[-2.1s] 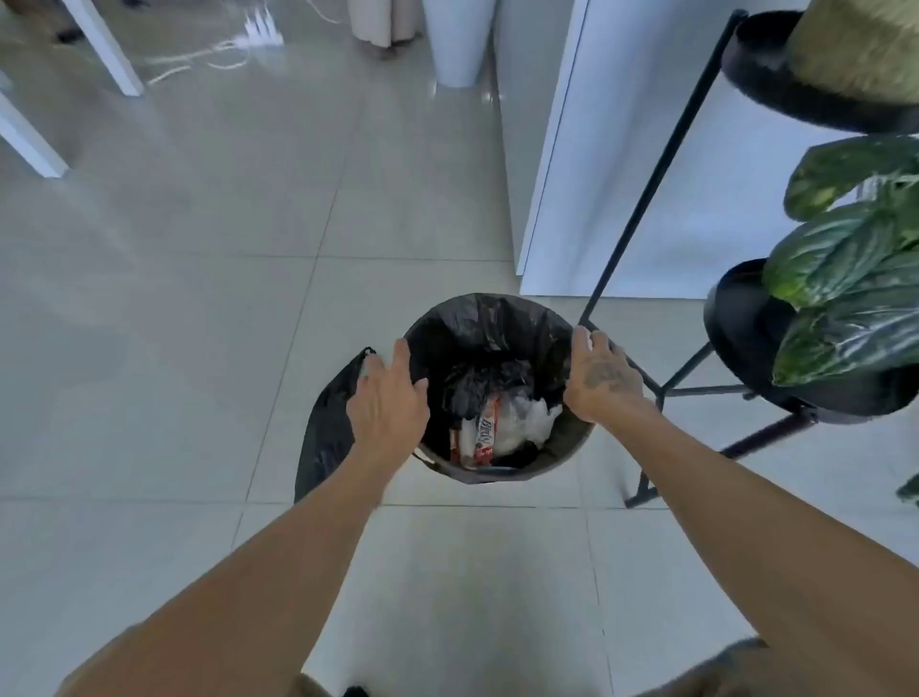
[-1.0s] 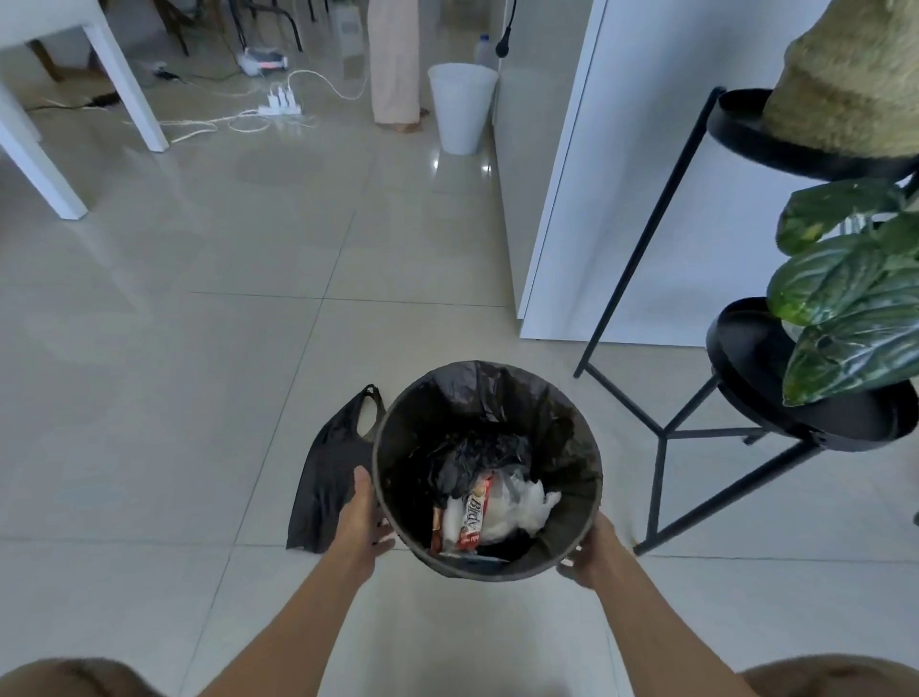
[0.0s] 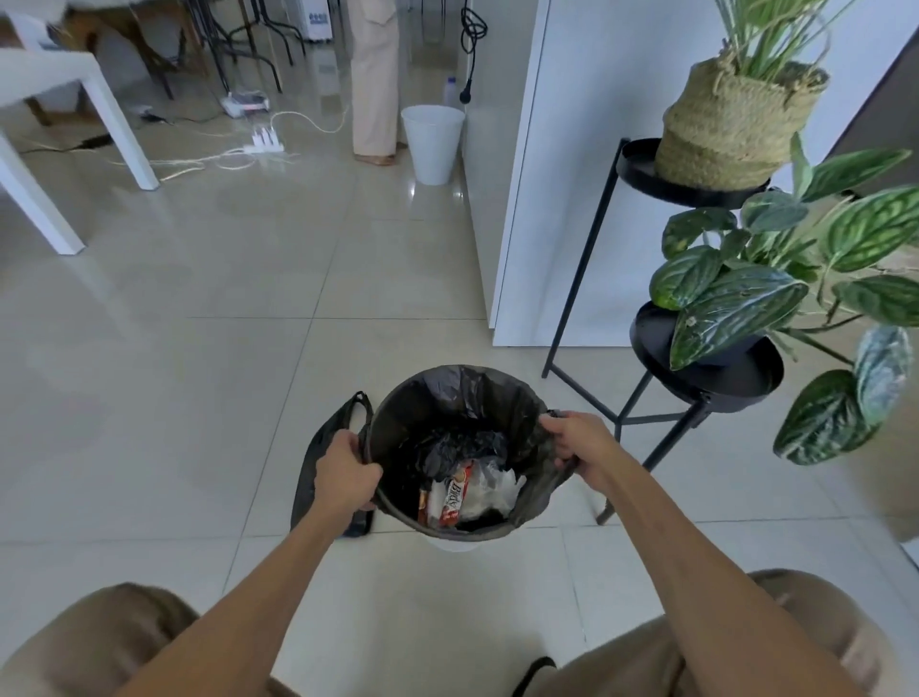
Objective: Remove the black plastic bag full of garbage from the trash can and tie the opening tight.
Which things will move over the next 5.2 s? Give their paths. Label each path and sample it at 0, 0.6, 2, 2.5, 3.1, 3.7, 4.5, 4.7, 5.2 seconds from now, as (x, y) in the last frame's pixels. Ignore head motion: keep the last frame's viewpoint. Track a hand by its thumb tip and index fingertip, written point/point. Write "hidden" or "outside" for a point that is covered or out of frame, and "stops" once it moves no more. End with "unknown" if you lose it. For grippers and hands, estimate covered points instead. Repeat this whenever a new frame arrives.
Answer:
full black garbage bag: (462, 453) (443, 462) (446, 478) (447, 471) (453, 486) (442, 475) (445, 454) (444, 452) (581, 522)
left hand: (373, 472)/(368, 453) (337, 463)/(343, 466) (438, 395)/(433, 380) (442, 415)/(452, 419) (447, 453)/(449, 435) (392, 410)/(393, 432) (278, 350)/(263, 363) (290, 340)/(279, 363) (552, 459)/(534, 438)
right hand: (542, 424)/(546, 427) (508, 379)/(490, 363) (491, 408)/(480, 404) (485, 366)/(486, 367) (459, 436)/(464, 449) (492, 380)/(485, 404) (602, 341)/(606, 364) (570, 338)/(579, 367) (681, 500)/(709, 412)

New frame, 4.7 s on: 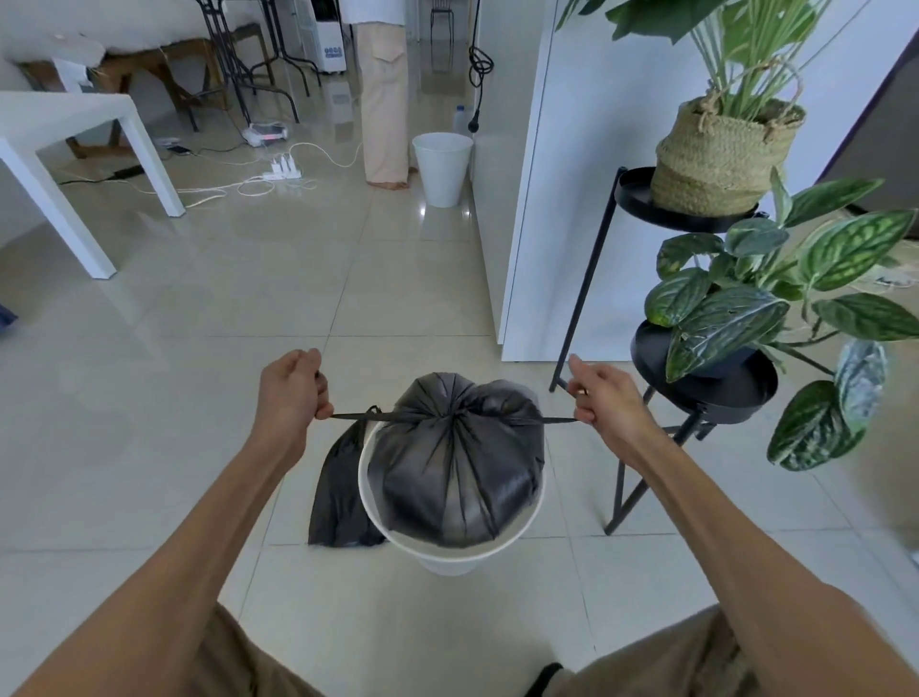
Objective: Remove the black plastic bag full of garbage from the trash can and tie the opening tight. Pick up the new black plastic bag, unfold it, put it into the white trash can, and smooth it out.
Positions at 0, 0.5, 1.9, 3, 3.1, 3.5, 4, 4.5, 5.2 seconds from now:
white trash can: (452, 489) (452, 489) (452, 489) (457, 481) (460, 482) (464, 482) (452, 498) (437, 509) (437, 509)
full black garbage bag: (457, 461) (591, 531) (571, 568) stops
empty black plastic bag: (339, 489) (339, 489) (339, 489) (342, 474) (344, 476) (349, 479) (296, 415) (307, 302) (419, 422)
left hand: (318, 358)/(309, 378) (556, 464)/(540, 445) (522, 489)/(537, 492) (354, 528)/(352, 532) (364, 521)/(343, 523) (364, 523)/(354, 526) (284, 451)/(281, 444) (272, 357)/(259, 339) (374, 496)/(372, 474)
right hand: (572, 354)/(582, 381) (675, 502)/(700, 421) (594, 482)/(584, 466) (511, 450)/(510, 435) (511, 452)/(510, 438) (508, 454)/(507, 441) (508, 481)/(504, 457) (426, 402)/(419, 444) (480, 350)/(477, 370)

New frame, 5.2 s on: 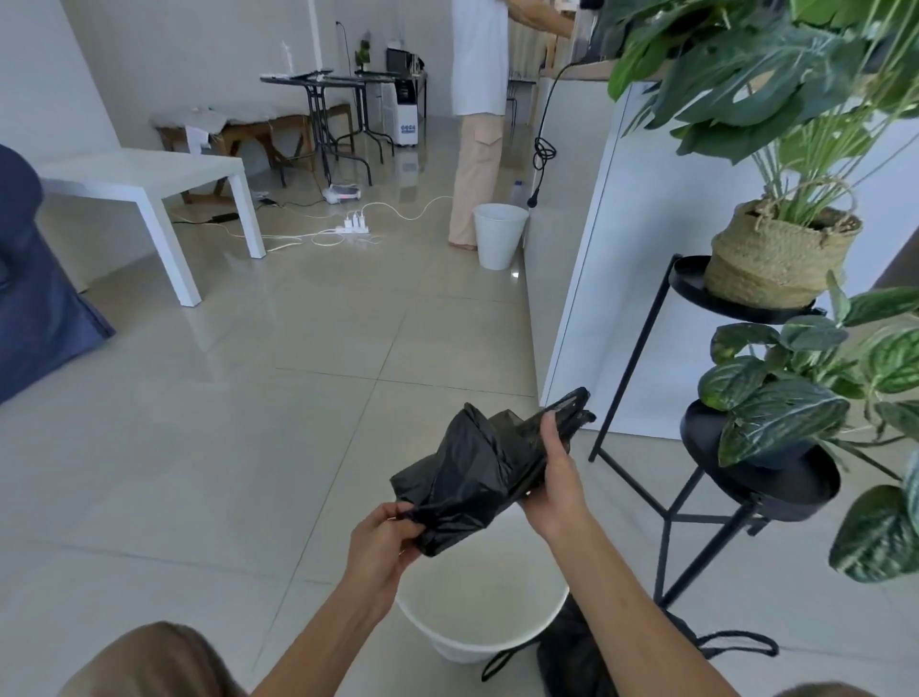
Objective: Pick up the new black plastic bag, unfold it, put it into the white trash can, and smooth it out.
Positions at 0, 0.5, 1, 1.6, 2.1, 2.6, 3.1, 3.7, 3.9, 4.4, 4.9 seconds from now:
empty black plastic bag: (477, 471) (507, 472) (520, 467) (508, 497) (505, 495) (476, 498) (478, 505) (490, 536) (496, 538) (482, 533) (480, 525)
left hand: (418, 540)/(418, 518) (424, 438)/(447, 457) (479, 491)/(452, 459) (520, 500)/(504, 463) (484, 481)/(496, 479) (406, 458)/(407, 463) (393, 465)/(386, 474) (462, 512)/(465, 493) (468, 518)/(478, 508) (459, 505)/(469, 493) (470, 505)/(489, 458)
right hand: (534, 410)/(526, 430) (534, 456)/(533, 444) (533, 462)/(532, 444) (528, 457)/(524, 445) (514, 496)/(504, 446) (554, 466)/(559, 445) (558, 475)/(568, 469) (554, 499)/(541, 499) (564, 499)/(551, 506) (544, 494)/(579, 492) (487, 500)/(496, 511)

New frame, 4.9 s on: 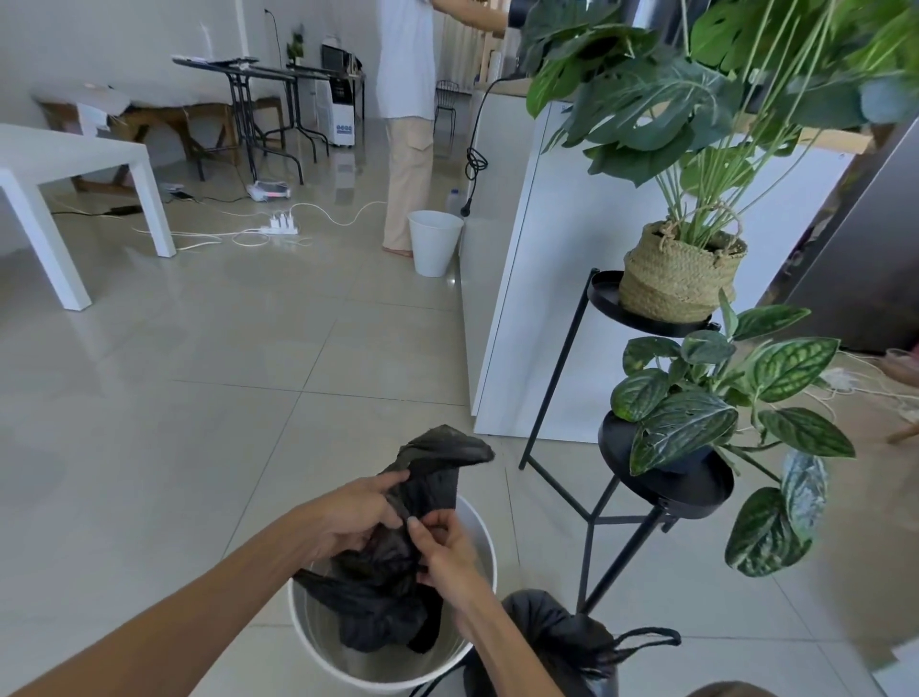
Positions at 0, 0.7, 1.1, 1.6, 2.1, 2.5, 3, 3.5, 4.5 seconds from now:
empty black plastic bag: (395, 553) (392, 548) (400, 565) (395, 552) (396, 554) (405, 557) (392, 573) (386, 570) (395, 567)
left hand: (387, 531)/(410, 477) (384, 509)/(368, 494) (301, 545)/(341, 544) (260, 581)/(300, 528) (396, 550)/(397, 506) (326, 512)/(345, 493) (304, 499)/(314, 450) (315, 519)/(329, 500) (311, 522)/(304, 477)
right hand: (405, 523)/(416, 533) (437, 536)/(440, 525) (493, 551)/(493, 516) (532, 549)/(512, 472) (495, 548)/(478, 454) (524, 519)/(507, 524) (436, 612)/(412, 560) (489, 535)/(478, 539) (423, 576)/(450, 552)

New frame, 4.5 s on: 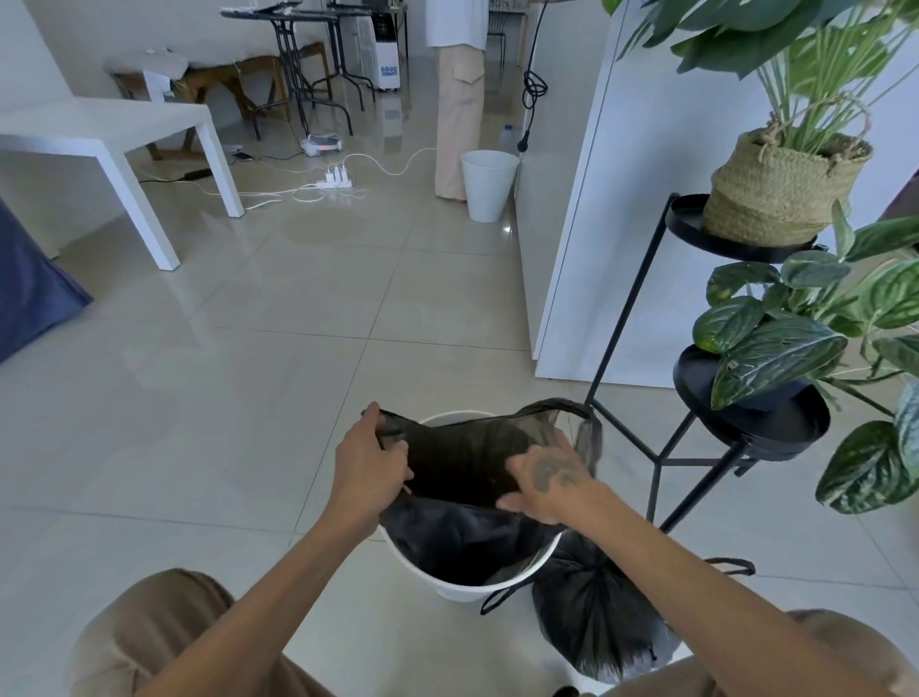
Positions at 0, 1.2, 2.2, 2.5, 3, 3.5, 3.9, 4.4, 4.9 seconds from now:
empty black plastic bag: (471, 489) (475, 493) (476, 481) (472, 482) (469, 495) (469, 500) (466, 504) stops
left hand: (394, 445)/(385, 407) (462, 440)/(465, 421) (426, 420)/(420, 417) (406, 449)/(393, 435) (399, 511)/(401, 504) (408, 565)/(375, 552) (409, 564)/(393, 563) (434, 569)/(405, 575) (402, 557)/(368, 580)
right hand: (497, 497)/(521, 479) (522, 466)/(522, 445) (521, 461)/(524, 456) (538, 479)/(553, 448) (565, 538)/(540, 515) (532, 580)/(547, 557) (525, 601)/(544, 582) (503, 572)/(518, 577) (537, 579)/(537, 576)

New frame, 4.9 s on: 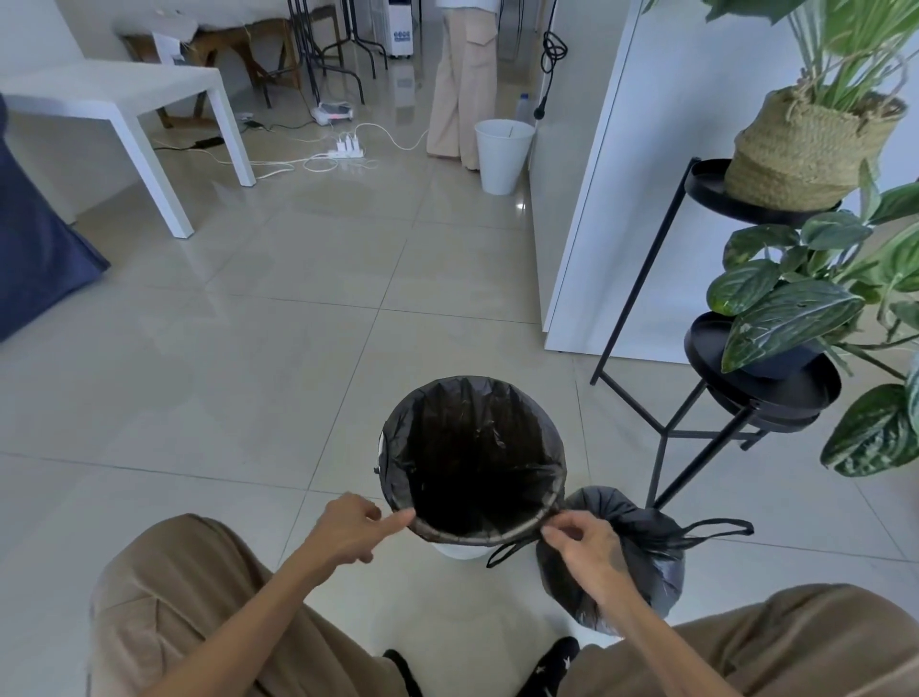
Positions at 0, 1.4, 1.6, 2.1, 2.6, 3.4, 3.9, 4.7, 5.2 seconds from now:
white trash can: (471, 467) (472, 461) (470, 462) (470, 465) (472, 465) (472, 465) (472, 465) (485, 420) (549, 339)
empty black plastic bag: (471, 460) (471, 457) (470, 458) (470, 460) (474, 458) (470, 457) (473, 457) (486, 416) (550, 332)
left hand: (413, 507)/(380, 528) (378, 406)/(395, 410) (380, 404)/(412, 407) (375, 405)/(416, 427) (478, 476)/(458, 490) (538, 509)/(529, 514) (424, 444)/(381, 417) (440, 421)/(424, 411) (507, 337)/(498, 330)
right hand: (542, 532)/(542, 530) (549, 417)/(565, 404) (548, 420)/(560, 414) (544, 427)/(544, 427) (487, 477)/(491, 464) (444, 428)/(447, 411) (537, 451)/(576, 430) (543, 441)/(553, 437) (603, 356)/(606, 359)

